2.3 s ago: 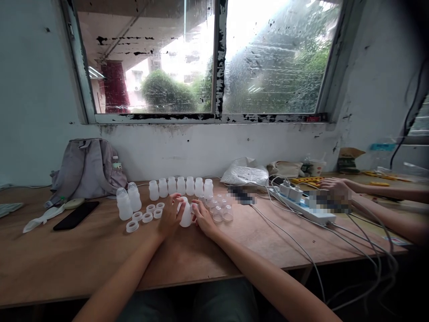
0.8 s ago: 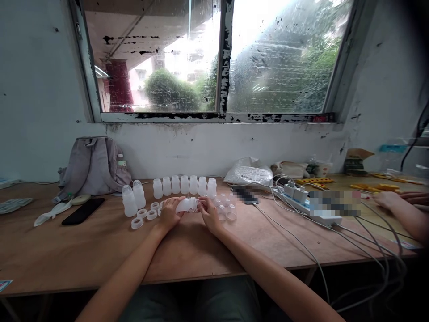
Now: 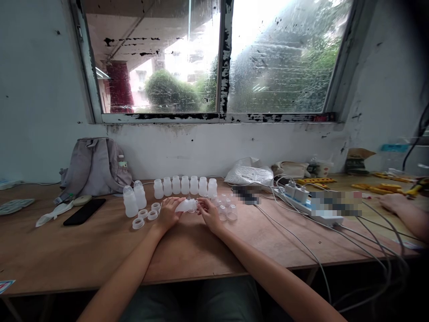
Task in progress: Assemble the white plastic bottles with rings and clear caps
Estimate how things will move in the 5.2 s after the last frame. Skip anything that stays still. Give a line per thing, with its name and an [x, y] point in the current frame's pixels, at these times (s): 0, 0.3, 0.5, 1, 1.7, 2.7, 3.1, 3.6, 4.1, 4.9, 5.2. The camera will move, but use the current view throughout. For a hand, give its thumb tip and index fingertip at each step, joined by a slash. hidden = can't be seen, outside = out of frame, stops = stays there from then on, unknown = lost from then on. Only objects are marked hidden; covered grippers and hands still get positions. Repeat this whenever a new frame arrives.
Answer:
white plastic bottle: [183, 207] [183, 206] [183, 206] [183, 207] [186, 218] [186, 208] [188, 208] [189, 209] stops
clear bottle cap: hidden hidden hidden hidden hidden [220, 203] [220, 207] [205, 191] [198, 194] stops
left hand: [182, 211]/[186, 198] [182, 210]/[185, 198] [182, 210]/[185, 198] [183, 211]/[187, 200] [192, 210]/[197, 213] [192, 211]/[189, 203] [193, 213]/[190, 203] [194, 214]/[191, 203] stops
right hand: [198, 204]/[197, 201] [198, 204]/[198, 201] [199, 203]/[199, 203] [201, 201]/[202, 211] [200, 201]/[195, 200] [217, 205]/[217, 202] [219, 214]/[219, 211] [208, 184]/[205, 180] [200, 190]/[197, 188] [200, 193]/[197, 191] [199, 194]/[196, 191]

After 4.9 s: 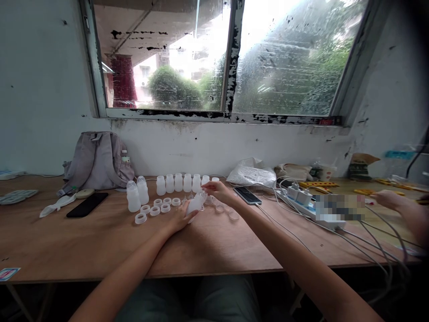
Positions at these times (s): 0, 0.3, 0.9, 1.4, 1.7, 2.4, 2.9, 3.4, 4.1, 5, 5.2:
white plastic bottle: [194, 207] [194, 205] [195, 207] [195, 210] [196, 212] [202, 210] [168, 185] [156, 189] stops
white screw ring: [199, 199] [199, 197] [197, 197] [195, 197] [194, 198] [196, 195] [163, 173] hidden hidden hidden [152, 179]
clear bottle cap: [202, 194] [201, 193] [199, 192] [197, 191] [194, 191] [196, 189] [163, 168] hidden hidden hidden [151, 174]
left hand: [197, 210]/[197, 202] [196, 209]/[196, 202] [192, 206]/[194, 200] [191, 203]/[190, 196] [194, 206]/[189, 197] [200, 196]/[195, 184] [168, 171]/[166, 167] [154, 177]/[152, 174] [155, 177]/[153, 176] [156, 176]/[152, 171] [166, 190]/[162, 189]
right hand: [203, 191]/[201, 189] [203, 192]/[199, 189] [204, 191]/[199, 187] [200, 202]/[196, 195] [199, 204]/[196, 199] [202, 202]/[199, 200] [200, 205]/[197, 203] [199, 206]/[196, 205] [206, 207]/[201, 206] [206, 207]/[203, 205] [202, 207]/[202, 205]

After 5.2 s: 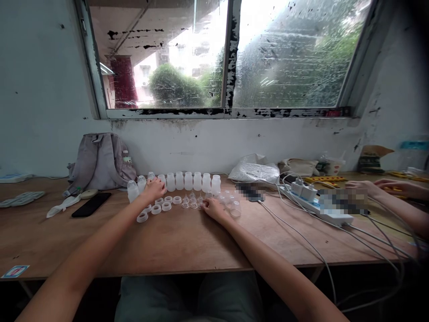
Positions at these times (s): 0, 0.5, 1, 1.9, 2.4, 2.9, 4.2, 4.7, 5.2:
white plastic bottle: [162, 181] [162, 181] [162, 181] [162, 181] [162, 181] [162, 181] [178, 188] [193, 202] [190, 203]
white screw ring: [166, 207] [168, 203] [193, 209] [192, 209] [192, 206] [194, 207] [202, 198] [202, 194] [199, 199]
clear silicone nipple: [201, 205] [194, 210] [200, 206] [198, 206] [193, 204] [194, 205] [203, 195] [204, 193] [203, 197]
left hand: [166, 189]/[162, 188] [175, 202]/[173, 201] [197, 213]/[198, 205] [195, 210]/[195, 206] [189, 202]/[192, 200] [189, 212]/[194, 206] [177, 182]/[177, 179] [198, 209]/[191, 192] [193, 207]/[191, 195]
right hand: [202, 205]/[203, 203] [199, 212]/[194, 209] [206, 205]/[201, 204] [204, 207]/[199, 206] [198, 207]/[197, 204] [198, 208]/[197, 205] [204, 202]/[201, 191] [208, 195]/[204, 188] [203, 197]/[201, 193]

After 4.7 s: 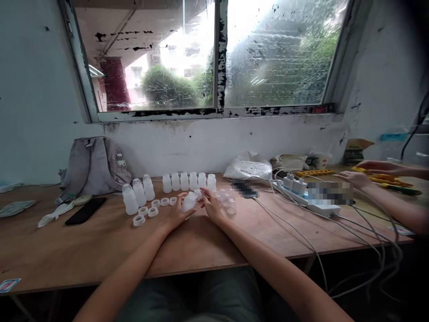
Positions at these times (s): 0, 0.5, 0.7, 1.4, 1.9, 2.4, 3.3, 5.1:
white screw ring: [198, 194] [194, 198] [193, 199] [194, 202] [194, 203] [197, 203] [187, 195] [199, 200]
clear bottle cap: hidden hidden hidden hidden hidden hidden [212, 198] [202, 196]
clear silicone nipple: [200, 192] [199, 197] [197, 198] [199, 200] hidden hidden [191, 192] hidden
left hand: [194, 208]/[187, 192] [189, 207]/[187, 195] [188, 207]/[186, 196] [186, 208]/[187, 197] [187, 210]/[189, 199] [191, 211]/[192, 201] [185, 205]/[183, 193] [193, 205]/[196, 200]
right hand: [203, 195]/[200, 188] [199, 196]/[196, 193] [198, 196]/[198, 194] [200, 193]/[203, 207] [196, 198]/[194, 204] [197, 198]/[196, 202] [210, 197]/[213, 195] [208, 191]/[201, 198]

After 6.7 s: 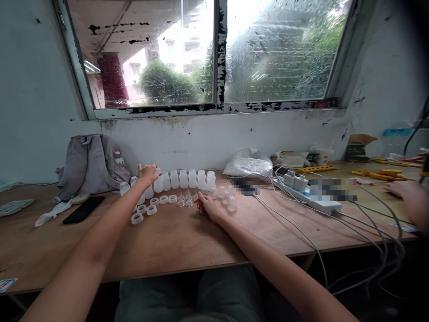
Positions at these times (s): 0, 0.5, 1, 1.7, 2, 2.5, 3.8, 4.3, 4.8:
white screw ring: [137, 218] [137, 218] [137, 218] [138, 215] [166, 198] [188, 203] [194, 201] [200, 198] [202, 196]
clear silicone nipple: [190, 203] [190, 203] [190, 203] [190, 203] [189, 204] [196, 205] [195, 200] [200, 195] [202, 193]
left hand: [162, 173]/[157, 169] [158, 174]/[154, 173] [159, 173]/[155, 170] [143, 217]/[138, 218] [168, 197]/[168, 198] [191, 207]/[190, 199] [190, 205]/[196, 199] [178, 187]/[177, 179] [169, 181]/[168, 179]
right hand: [199, 192]/[196, 203] [198, 193]/[196, 203] [198, 193]/[196, 203] [196, 198]/[194, 202] [191, 209]/[186, 204] [202, 203]/[194, 204] [198, 201]/[197, 198] [201, 197]/[197, 195] [202, 196]/[196, 194]

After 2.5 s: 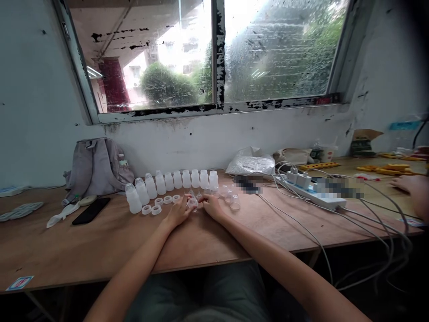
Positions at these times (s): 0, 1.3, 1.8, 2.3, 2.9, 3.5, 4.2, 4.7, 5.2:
white plastic bottle: [169, 182] [169, 182] [169, 182] [169, 182] [190, 198] [188, 200] [186, 201] [187, 201] [190, 201]
white screw ring: [192, 203] [197, 201] [203, 197] [205, 196] [200, 193] [198, 195] stops
clear silicone nipple: [199, 204] [198, 200] [203, 195] [205, 193] [202, 191] [202, 194] [200, 197] [199, 194] [199, 193]
left hand: [194, 207]/[193, 199] [193, 204]/[199, 198] [181, 187]/[180, 180] [172, 182]/[171, 180] [195, 204]/[189, 189] [190, 205]/[187, 194] [190, 206]/[189, 195] [192, 206]/[190, 197] [193, 207]/[192, 194]
right hand: [205, 203]/[198, 203] [201, 201]/[200, 198] [204, 197]/[200, 195] [205, 196]/[199, 193] [204, 193]/[201, 188] [202, 193]/[202, 190] [203, 192]/[205, 199] [200, 195]/[198, 192] [199, 193]/[198, 195]

